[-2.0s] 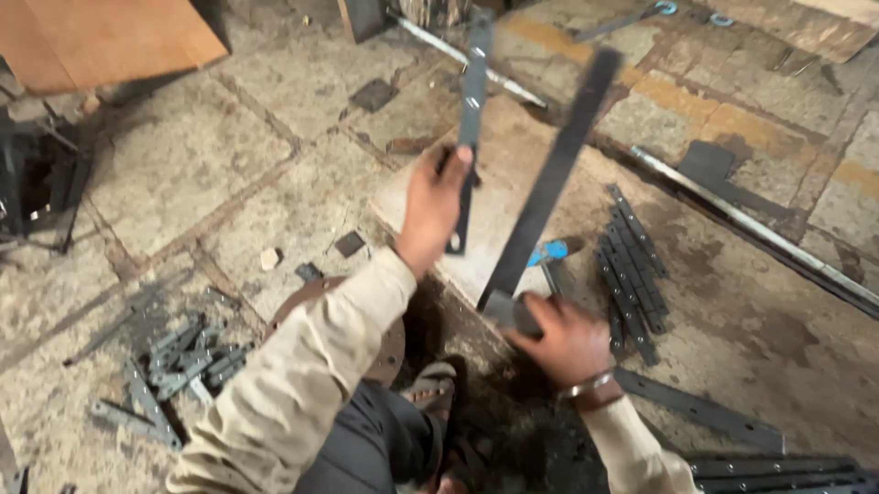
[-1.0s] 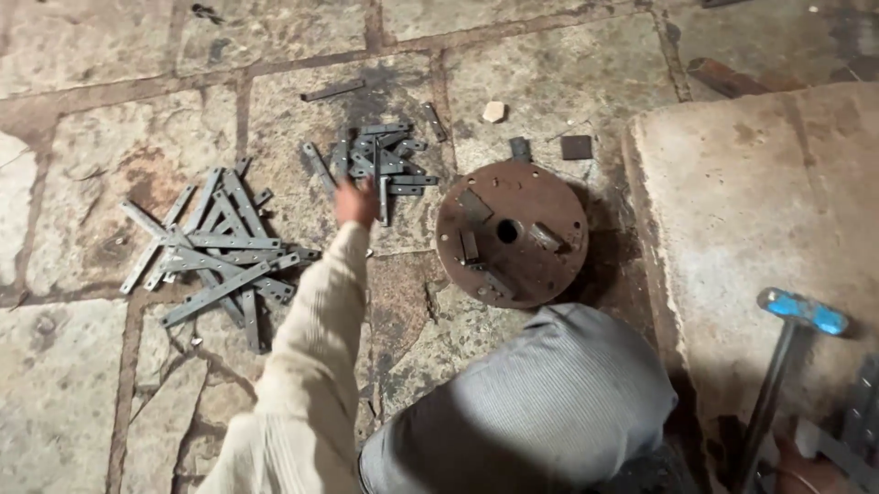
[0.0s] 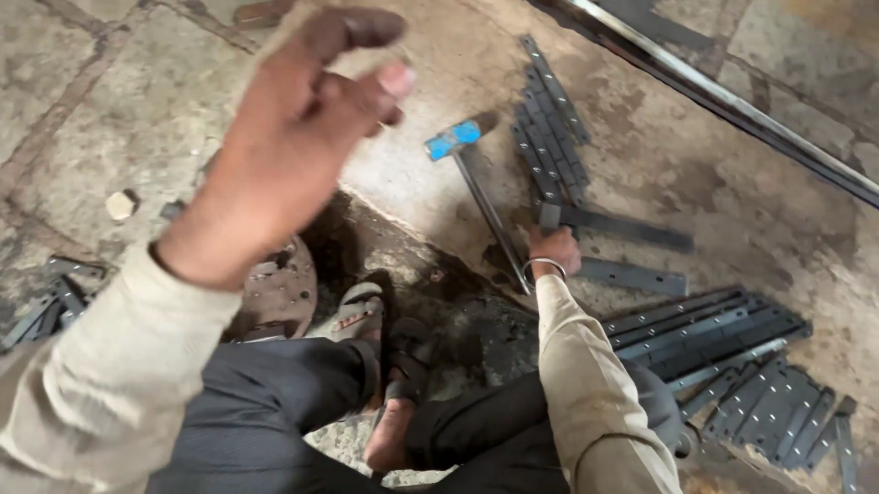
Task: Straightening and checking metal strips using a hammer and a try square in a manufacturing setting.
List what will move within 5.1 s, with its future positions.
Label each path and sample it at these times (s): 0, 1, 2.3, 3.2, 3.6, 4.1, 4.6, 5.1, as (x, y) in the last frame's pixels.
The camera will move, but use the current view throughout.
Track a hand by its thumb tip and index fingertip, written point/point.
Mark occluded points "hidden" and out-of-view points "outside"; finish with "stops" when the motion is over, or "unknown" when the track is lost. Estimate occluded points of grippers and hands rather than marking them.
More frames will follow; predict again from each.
steel try square: (604, 225) (655, 243) stops
dark metal strip with holes: hidden (519, 189) (375, 110) (418, 94) (411, 162) (404, 180) (407, 183) (398, 213)
blue-headed hammer: (477, 192) (477, 192) (487, 189) (492, 195) (500, 206) (517, 210) stops
left hand: (390, 73)/(383, 25) (433, 147)/(416, 120) (383, 128)/(389, 131) (418, 104)/(425, 131) (412, 155)/(422, 179) (405, 190)/(418, 203) (406, 190)/(423, 201) (399, 231)/(418, 237)
right hand: (532, 227)/(558, 235) (548, 209)/(558, 201) (481, 233)/(504, 217) (489, 249)/(505, 235) (502, 263)/(518, 252) (512, 266)/(534, 258) stops

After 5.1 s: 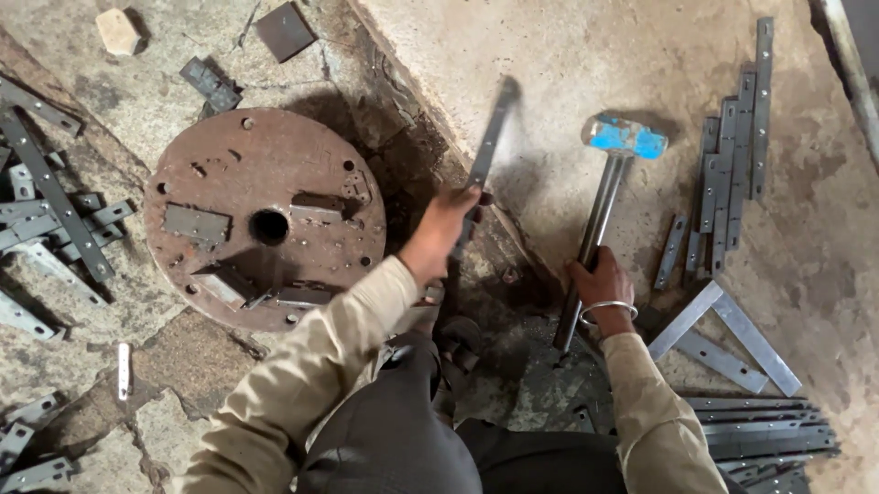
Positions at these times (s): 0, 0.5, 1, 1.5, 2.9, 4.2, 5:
dark metal strip with holes: (482, 165) (492, 120) (502, 160) (504, 168) (494, 175) (504, 174) (505, 163)
blue-headed hammer: (606, 199) (608, 196) (624, 196) (590, 184) (623, 177) (624, 202) (599, 155)
left hand: (478, 190)/(492, 203) (511, 120)/(517, 108) (458, 193)/(438, 176) (468, 192)/(447, 205) (458, 207)/(442, 219) (480, 200)/(478, 224) (475, 206)/(457, 238)
right hand: (568, 261)/(589, 259) (572, 254)/(596, 255) (606, 246)/(610, 244) (590, 233)/(579, 253) (607, 228)/(595, 246) (601, 232)/(590, 253) (585, 219)/(592, 225)

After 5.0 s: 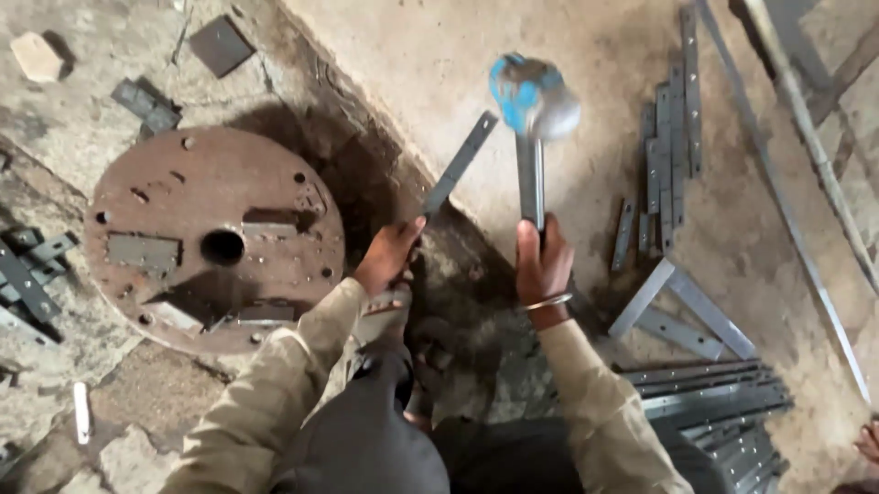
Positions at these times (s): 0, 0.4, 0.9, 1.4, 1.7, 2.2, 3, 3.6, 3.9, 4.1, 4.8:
dark metal strip with holes: (446, 185) (450, 188) (458, 190) (462, 197) (456, 200) (442, 185) (489, 147) (455, 183) (449, 174) (447, 178) (443, 169)
blue-headed hammer: (530, 172) (576, 175) (534, 196) (546, 192) (526, 202) (562, 200) (563, 203) (559, 207) (542, 193) (599, 203) (538, 159)
left hand: (422, 230)/(409, 262) (414, 230)/(407, 236) (418, 239)/(405, 240) (420, 241)/(410, 242) (419, 242)/(408, 245) (426, 232)/(431, 245) (463, 145)/(500, 178) (448, 221)/(461, 243) (413, 215)/(400, 234) (413, 219)/(398, 240) (408, 219)/(392, 237)
right hand: (524, 233)/(533, 237) (561, 228)/(547, 249) (541, 238)/(543, 258) (546, 239)/(543, 262) (538, 246)/(536, 267) (552, 242)/(573, 252) (557, 251)/(583, 244) (551, 252)/(571, 257) (535, 251)/(523, 262) (563, 250)/(552, 248) (550, 220)/(542, 243)

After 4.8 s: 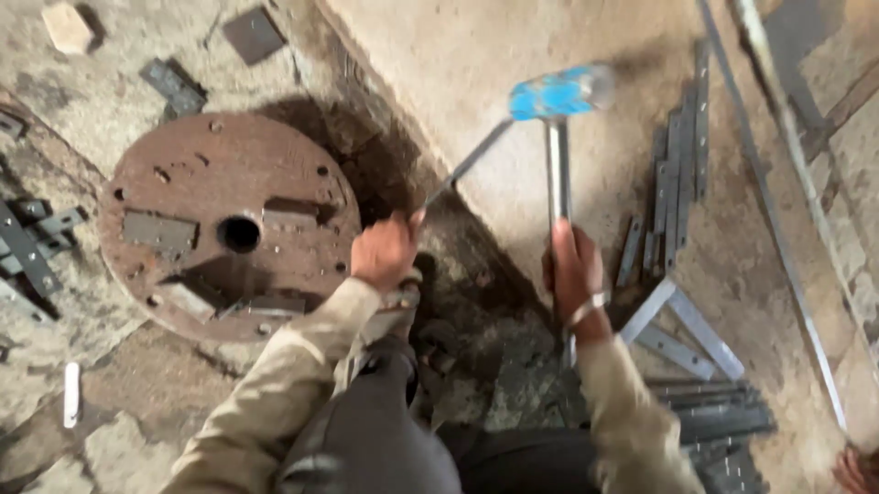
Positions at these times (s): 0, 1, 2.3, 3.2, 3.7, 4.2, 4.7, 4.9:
dark metal strip with holes: (460, 169) (525, 140) (539, 126) (489, 97) (462, 171) (457, 173) (457, 186) (457, 175)
blue-headed hammer: (558, 167) (563, 214) (560, 217) (557, 214) (554, 214) (562, 196) (529, 198) (562, 193)
left hand: (422, 215)/(402, 231) (504, 131)/(546, 180) (512, 102)/(566, 150) (515, 114)/(513, 95) (460, 193)/(439, 203) (442, 196)/(431, 206) (443, 213)/(441, 204) (441, 211)/(447, 190)
right hand: (566, 228)/(553, 249) (555, 251)/(558, 262) (551, 252)/(556, 266) (548, 253)/(553, 267) (543, 253)/(550, 268) (551, 243)/(547, 257) (542, 245)/(541, 266) (549, 246)/(543, 266)

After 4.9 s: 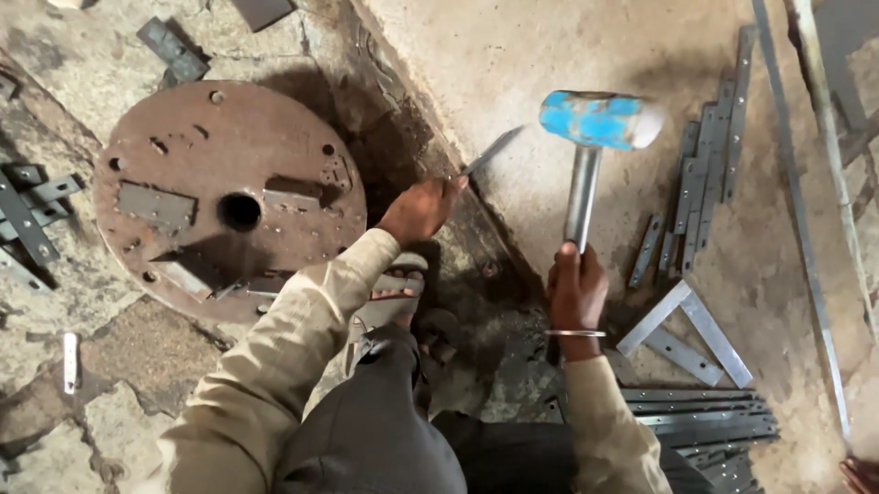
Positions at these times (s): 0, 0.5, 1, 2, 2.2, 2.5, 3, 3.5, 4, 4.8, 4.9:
steel try square: (707, 321) (707, 321) (707, 321) (707, 321) (707, 321) (707, 321) (707, 321) (707, 321) (707, 321) (822, 246) outside
dark metal strip with holes: (471, 166) (449, 143) (474, 186) (461, 184) (465, 187) (463, 192) (455, 205) (513, 239) (500, 227) (668, 83) (717, 42)
blue-headed hammer: (581, 189) (569, 207) (562, 207) (548, 201) (578, 202) (561, 196) (587, 184) (587, 192) stops
left hand: (453, 203)/(460, 181) (448, 141)/(478, 144) (462, 214)/(484, 180) (420, 229)/(430, 200) (420, 228)/(431, 200) (426, 224)/(434, 205) (445, 220)/(436, 245) (482, 254)/(482, 284) (477, 244)/(473, 268) (717, 61)/(680, 93) (764, 32)/(714, 69)
right hand: (564, 244)/(557, 264) (557, 245)/(560, 261) (550, 246)/(557, 257) (553, 249)/(561, 266) (569, 248)/(562, 269) (560, 240)/(558, 263) (583, 230)/(607, 227) (615, 213)/(629, 171) (670, 206)/(649, 197) (667, 222)/(686, 229) (683, 228)/(731, 222)

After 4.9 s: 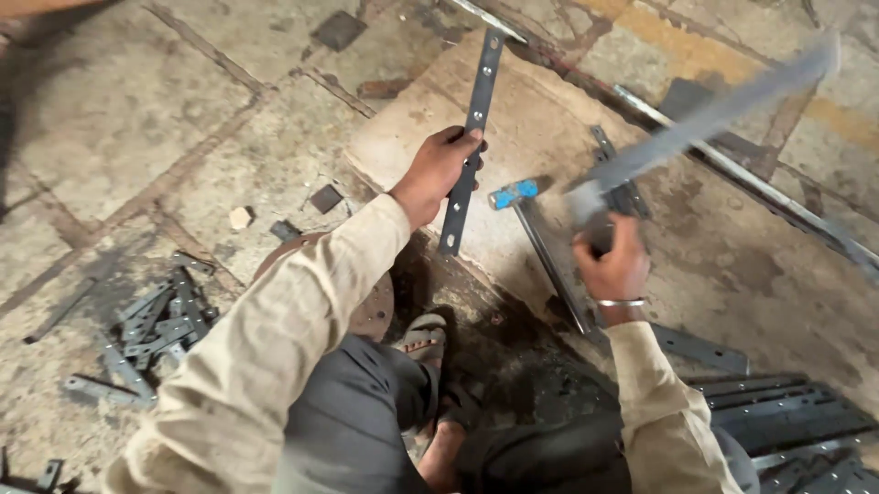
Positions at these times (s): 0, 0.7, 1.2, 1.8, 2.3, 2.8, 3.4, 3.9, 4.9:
steel try square: (680, 137) (507, 189) (500, 188) (499, 192) (495, 188) (498, 192) (498, 197) (499, 196) (508, 174)
dark metal strip with holes: (471, 141) (479, 141) (482, 138) (482, 137) stops
left hand: (480, 133)/(484, 150) (486, 138)/(490, 156) (488, 136)/(494, 146) (489, 134)/(494, 142) (489, 130)/(492, 151) (489, 130)/(494, 150) (489, 133)/(496, 148) (490, 130)/(498, 150) (487, 120)/(502, 137)
right hand: (585, 236)/(611, 222) (494, 332)/(502, 291) (493, 336)/(497, 293) stops

